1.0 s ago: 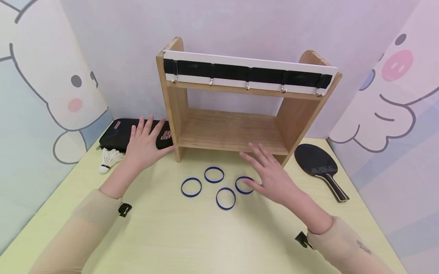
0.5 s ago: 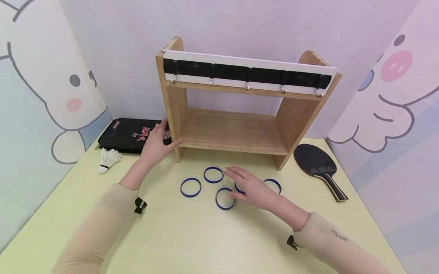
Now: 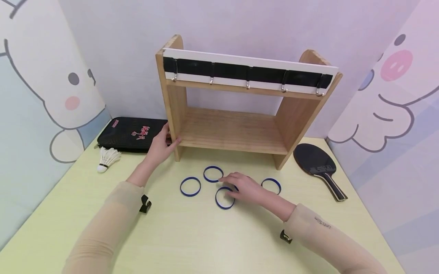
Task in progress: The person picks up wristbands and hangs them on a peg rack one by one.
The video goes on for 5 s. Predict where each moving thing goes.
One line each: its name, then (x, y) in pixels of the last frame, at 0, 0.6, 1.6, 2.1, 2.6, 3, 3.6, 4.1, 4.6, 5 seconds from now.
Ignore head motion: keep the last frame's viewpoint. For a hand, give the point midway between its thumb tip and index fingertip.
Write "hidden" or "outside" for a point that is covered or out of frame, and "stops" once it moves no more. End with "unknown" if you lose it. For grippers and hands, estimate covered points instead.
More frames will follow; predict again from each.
blue wristband: (225, 198) (225, 200) (232, 188) (227, 173) (214, 152) (206, 136) (188, 102) (179, 85) (181, 91) (176, 91)
right hand: (222, 190) (224, 192) (230, 179) (233, 167) (227, 148) (220, 130) (204, 99) (194, 87) (194, 94) (196, 103)

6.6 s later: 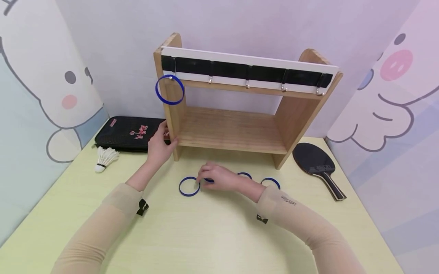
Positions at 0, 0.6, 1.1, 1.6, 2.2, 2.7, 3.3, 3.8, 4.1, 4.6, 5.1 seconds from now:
blue wristband: (189, 186) (189, 187) (193, 186) (195, 182) (200, 168) (205, 151) (209, 109) (208, 91) stops
right hand: (199, 187) (197, 190) (199, 188) (202, 182) (206, 168) (213, 148) (222, 106) (221, 92) (221, 91) (221, 97) (218, 126)

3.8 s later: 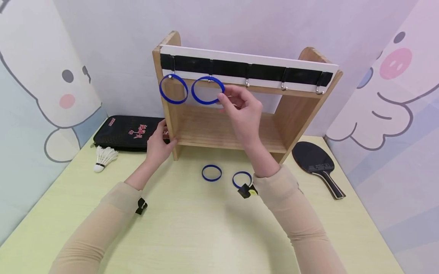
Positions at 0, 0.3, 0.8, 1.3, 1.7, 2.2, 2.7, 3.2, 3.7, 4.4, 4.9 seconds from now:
blue wristband: (211, 173) (211, 173) (211, 173) (211, 173) (211, 173) (211, 173) (212, 173) (212, 172) (212, 171) (219, 166) (227, 161)
right hand: (221, 90) (221, 90) (221, 95) (217, 125) (214, 151) (216, 174) (218, 179) (218, 180) (218, 177) (225, 170) (232, 161)

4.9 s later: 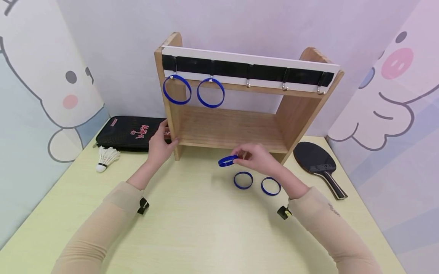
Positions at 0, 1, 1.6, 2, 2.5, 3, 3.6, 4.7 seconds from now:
blue wristband: (228, 161) (246, 125) (247, 98) stops
right hand: (233, 161) (255, 115) (260, 82) (255, 80) (252, 83) (257, 90) (259, 117) (243, 176)

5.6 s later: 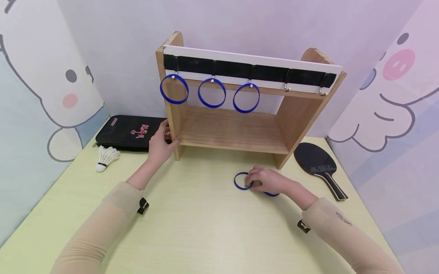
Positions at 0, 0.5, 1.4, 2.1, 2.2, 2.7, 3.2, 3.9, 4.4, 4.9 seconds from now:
blue wristband: (244, 180) (243, 180) (241, 177) (254, 164) (258, 161) (266, 143) (281, 107) (285, 92) (281, 97) (282, 100)
right hand: (250, 190) (250, 190) (249, 183) (264, 168) (267, 164) (279, 143) (300, 104) (301, 80) (295, 87) (298, 103)

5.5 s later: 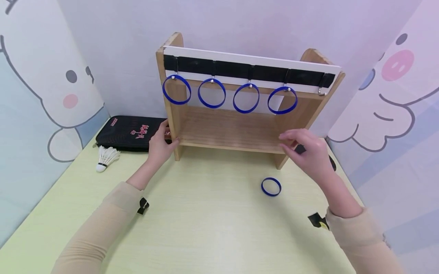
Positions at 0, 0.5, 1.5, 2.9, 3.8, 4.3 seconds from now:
blue wristband: (271, 186) (271, 186) (271, 186) (273, 173) (291, 145) (313, 113)
right hand: (284, 143) (280, 160) (269, 180) (278, 167) (301, 136) (329, 99)

